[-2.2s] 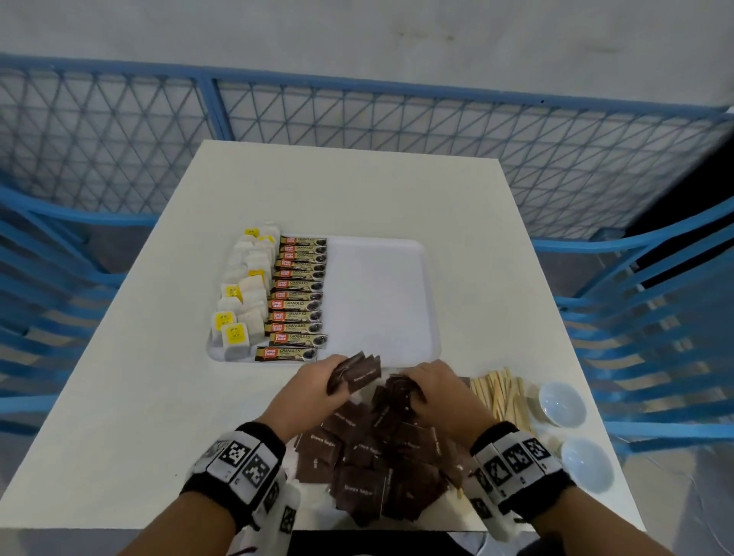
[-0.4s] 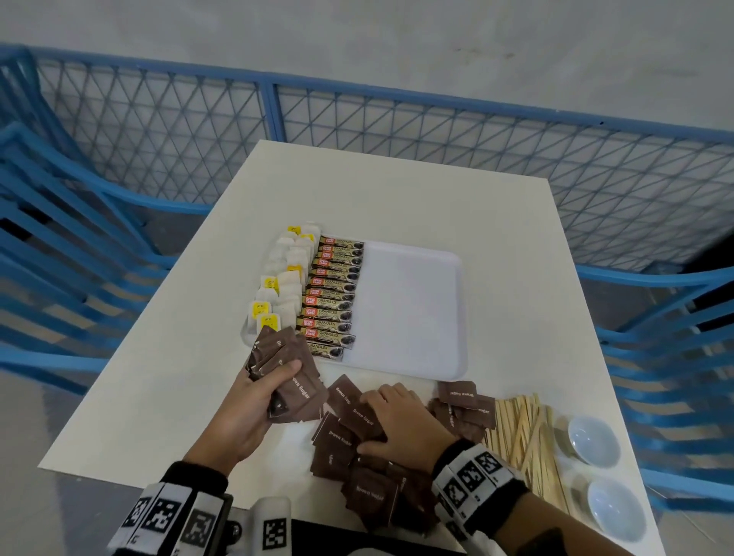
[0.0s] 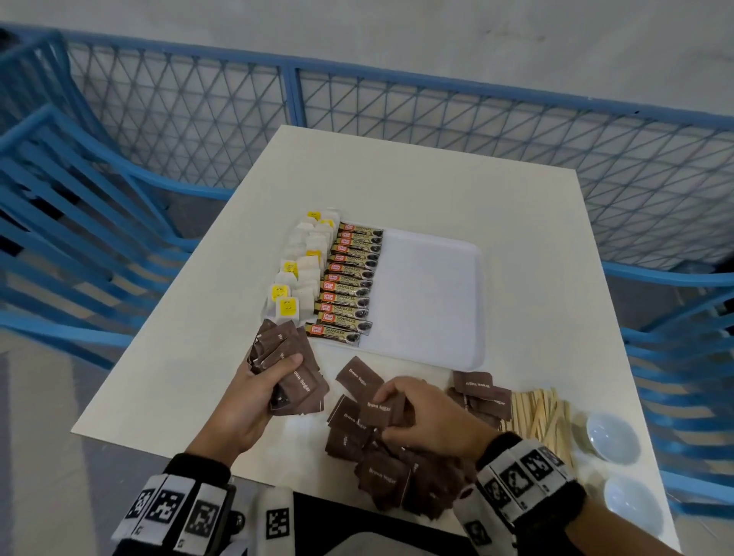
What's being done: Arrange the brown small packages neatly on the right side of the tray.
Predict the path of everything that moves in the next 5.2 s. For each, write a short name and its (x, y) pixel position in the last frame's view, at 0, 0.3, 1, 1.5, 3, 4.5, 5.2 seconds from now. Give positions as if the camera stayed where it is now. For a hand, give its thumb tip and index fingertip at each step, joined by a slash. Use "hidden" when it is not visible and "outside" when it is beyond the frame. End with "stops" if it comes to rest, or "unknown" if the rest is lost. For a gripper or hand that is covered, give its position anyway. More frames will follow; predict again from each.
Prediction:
bunch of brown sugar packets: (287, 367) (290, 366) (286, 368) (285, 385) (290, 286) (296, 257) (325, 250)
pile of brown sugar packets: (401, 447) (401, 443) (404, 439) (410, 438) (404, 423) stops
brown sugar packet: hidden hidden hidden (362, 410) (386, 286) (395, 228) (389, 212)
left hand: (299, 356)/(298, 334) (301, 356)/(301, 334) (298, 359)/(297, 335) (299, 375)/(295, 349) (302, 294)/(309, 272) (303, 268)/(308, 244) (335, 226)/(342, 233)
right hand: (382, 429)/(375, 397) (381, 524)/(381, 448) (375, 522)/(376, 456) (363, 414)/(353, 396) (395, 286)/(398, 281) (405, 231)/(418, 232) (338, 244)/(342, 234)

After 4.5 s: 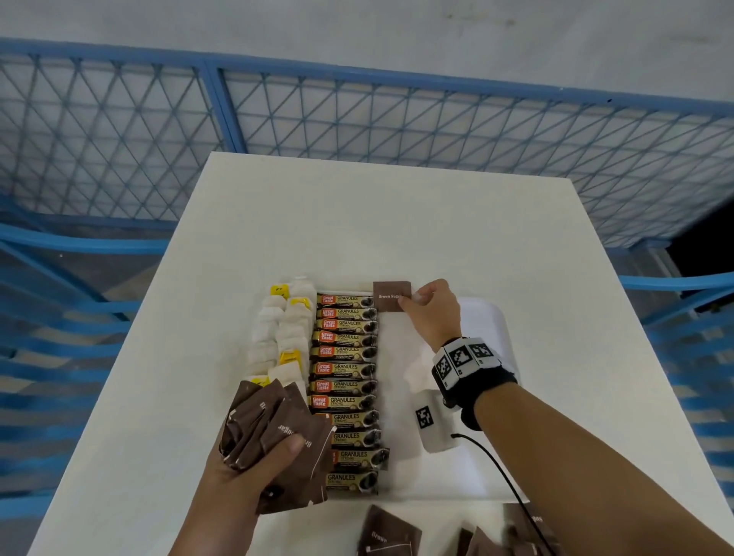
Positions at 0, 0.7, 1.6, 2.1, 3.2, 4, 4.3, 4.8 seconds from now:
bunch of brown sugar packets: (278, 441) (320, 407) (324, 397) (309, 405) (325, 391) (299, 403) (294, 410) (290, 410)
brown sugar packet: hidden (333, 371) (370, 360) (428, 310) (430, 297) stops
brown sugar packet: hidden hidden hidden hidden hidden (409, 340) (412, 315) (398, 300)
left hand: (300, 503)/(288, 383) (335, 381)/(336, 354) (339, 398)/(338, 360) (332, 431)/(333, 375) (352, 390)/(342, 357) (325, 424)/(319, 367) (312, 433)/(310, 376) (306, 435)/(305, 374)
right hand: (404, 296)/(419, 294) (336, 381)/(340, 370) (374, 372)/(382, 328) (440, 312)/(436, 305) (350, 372)/(356, 362) (410, 342)/(405, 336) (417, 330)/(410, 313) (411, 303)/(408, 295)

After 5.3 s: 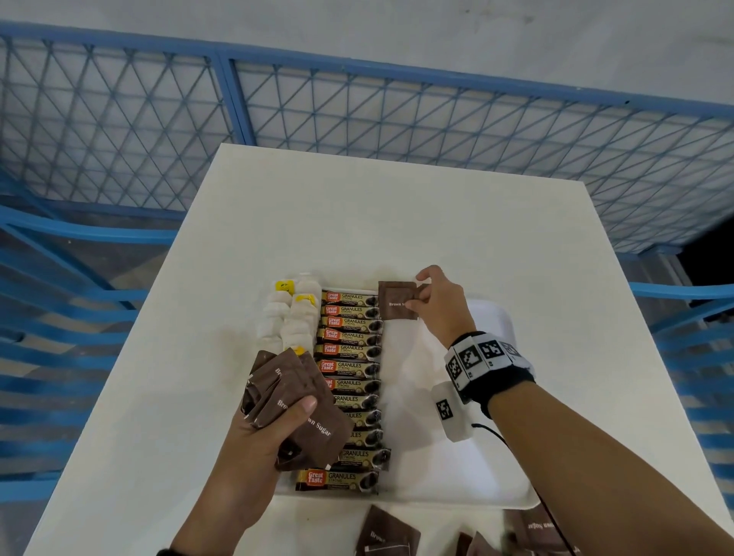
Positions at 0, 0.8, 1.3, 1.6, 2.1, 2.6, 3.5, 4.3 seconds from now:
bunch of brown sugar packets: (295, 407) (311, 390) (314, 388) (309, 384) (306, 392) (305, 392) (306, 390) (294, 394)
brown sugar packet: hidden hidden (357, 386) (368, 369) (441, 308) (435, 305) (438, 311) (438, 311)
brown sugar packet: hidden hidden hidden hidden hidden hidden (349, 382) (411, 310)
left hand: (314, 430)/(311, 376) (326, 386)/(323, 358) (333, 389)/(332, 360) (338, 377)/(325, 350) (327, 386)/(323, 360) (329, 388)/(321, 360) (325, 385)/(330, 359) (300, 385)/(304, 361)
right hand: (411, 302)/(417, 279) (360, 347)/(368, 358) (352, 390)/(355, 377) (383, 372)/(375, 360) (452, 307)/(461, 303) (446, 303)/(455, 302) (338, 402)/(344, 386) (421, 314)/(425, 314)

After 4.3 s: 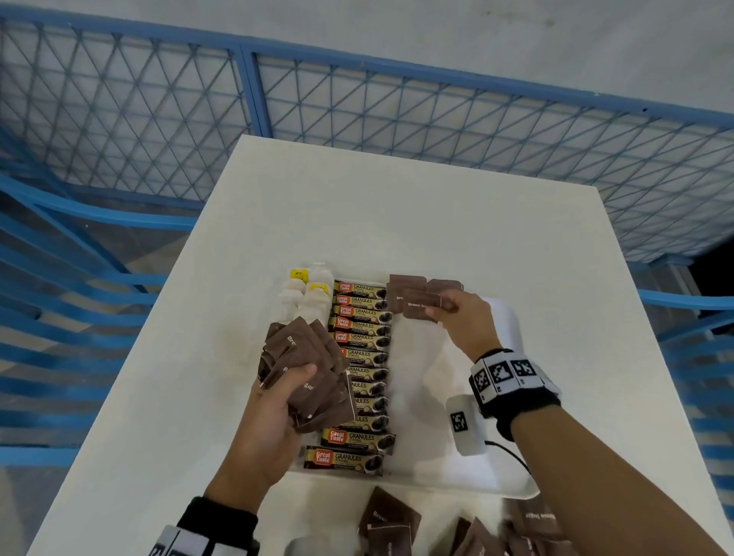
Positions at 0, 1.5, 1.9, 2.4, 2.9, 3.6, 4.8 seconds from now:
bunch of brown sugar packets: (307, 374) (323, 375) (323, 381) (336, 389) (335, 386) (320, 384) (337, 381)
brown sugar packet: hidden (347, 355) (362, 364) (380, 372) (388, 384) (422, 341) (409, 307)
left hand: (313, 366)/(318, 344) (332, 361)/(340, 336) (329, 362)/(332, 336) (371, 389)/(353, 351) (357, 385)/(354, 351) (340, 377)/(341, 357) (355, 375)/(357, 353)
right hand: (430, 307)/(434, 308) (344, 372)/(357, 364) (372, 364)/(359, 352) (392, 365)/(379, 369) (393, 372)/(394, 371) (436, 347)/(437, 345) (428, 308)/(430, 307)

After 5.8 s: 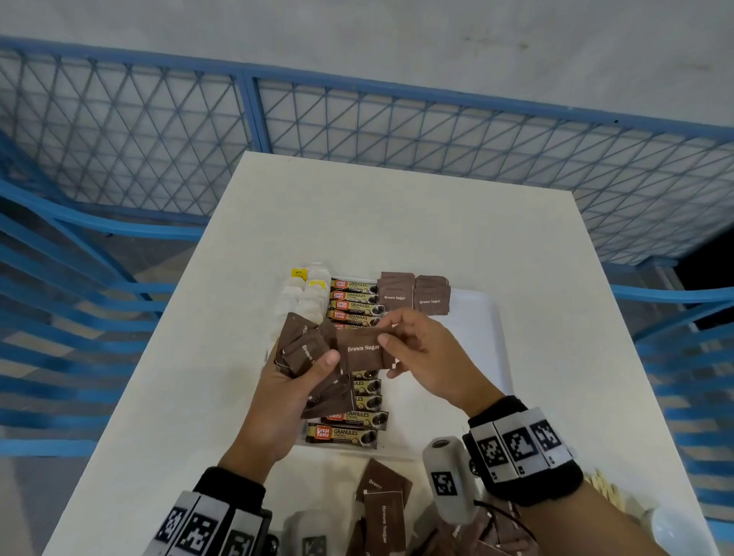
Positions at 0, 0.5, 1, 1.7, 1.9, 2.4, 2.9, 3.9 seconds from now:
bunch of brown sugar packets: (312, 362) (311, 370) (302, 375) (312, 371) (318, 367) (324, 367) (316, 368) (319, 369)
brown sugar packet: (364, 349) (372, 346) (407, 305) (398, 303) stops
brown sugar packet: hidden hidden hidden hidden hidden (355, 341) (409, 325) (433, 306)
left hand: (336, 353)/(330, 328) (329, 370)/(326, 341) (319, 372)/(318, 348) (320, 363)/(324, 342) (316, 356)/(325, 335) (336, 357)/(335, 334) stops
right hand: (380, 337)/(376, 330) (386, 349)/(385, 341) (416, 309)/(422, 304) (407, 304)/(419, 297) (409, 301)/(421, 293) (355, 350)/(358, 356) (411, 333)/(414, 328) (437, 305)/(449, 302)

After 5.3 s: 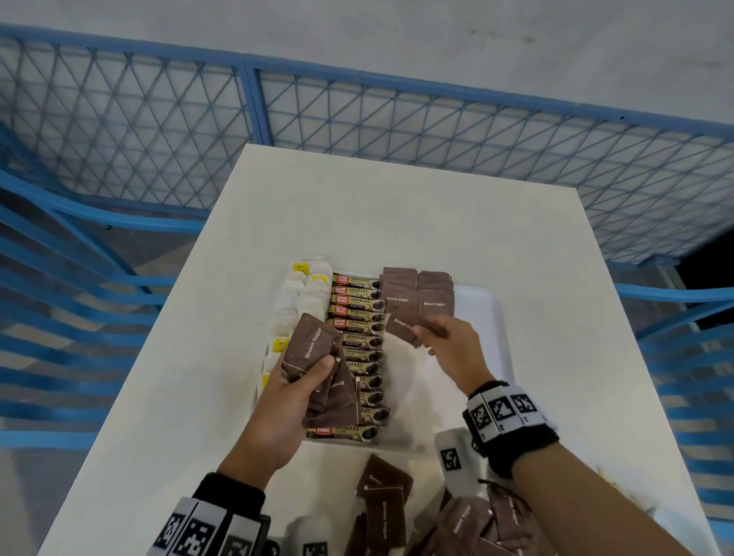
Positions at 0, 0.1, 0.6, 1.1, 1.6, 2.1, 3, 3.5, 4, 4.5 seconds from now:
bunch of brown sugar packets: (319, 369) (317, 372) (311, 370) (316, 366) (332, 375) (347, 389) (338, 381) (345, 381) (346, 399) (332, 404)
brown sugar packet: (407, 326) (415, 319) (398, 306) stops
brown sugar packet: (310, 342) (307, 344) (300, 341) (306, 336) (332, 341) (376, 353) (438, 306) stops
brown sugar packet: hidden hidden hidden hidden hidden hidden (329, 356) (338, 355) (355, 362) (369, 354)
left hand: (331, 361)/(333, 339) (329, 362)/(331, 341) (322, 360)/(322, 339) (323, 355)/(329, 337) (344, 364)/(344, 338) (358, 364)/(354, 337) (348, 368)/(349, 345) (357, 370)/(359, 348) (367, 383)/(363, 361) (349, 378)/(347, 360)
right hand: (416, 326)/(413, 325) (423, 318)/(420, 316) (410, 305)/(414, 298) (412, 304)/(419, 290) (364, 324)/(358, 322) (392, 360)/(386, 358) (449, 314)/(452, 311) (447, 304)/(457, 301) (372, 356)/(370, 353) (386, 361)/(389, 356)

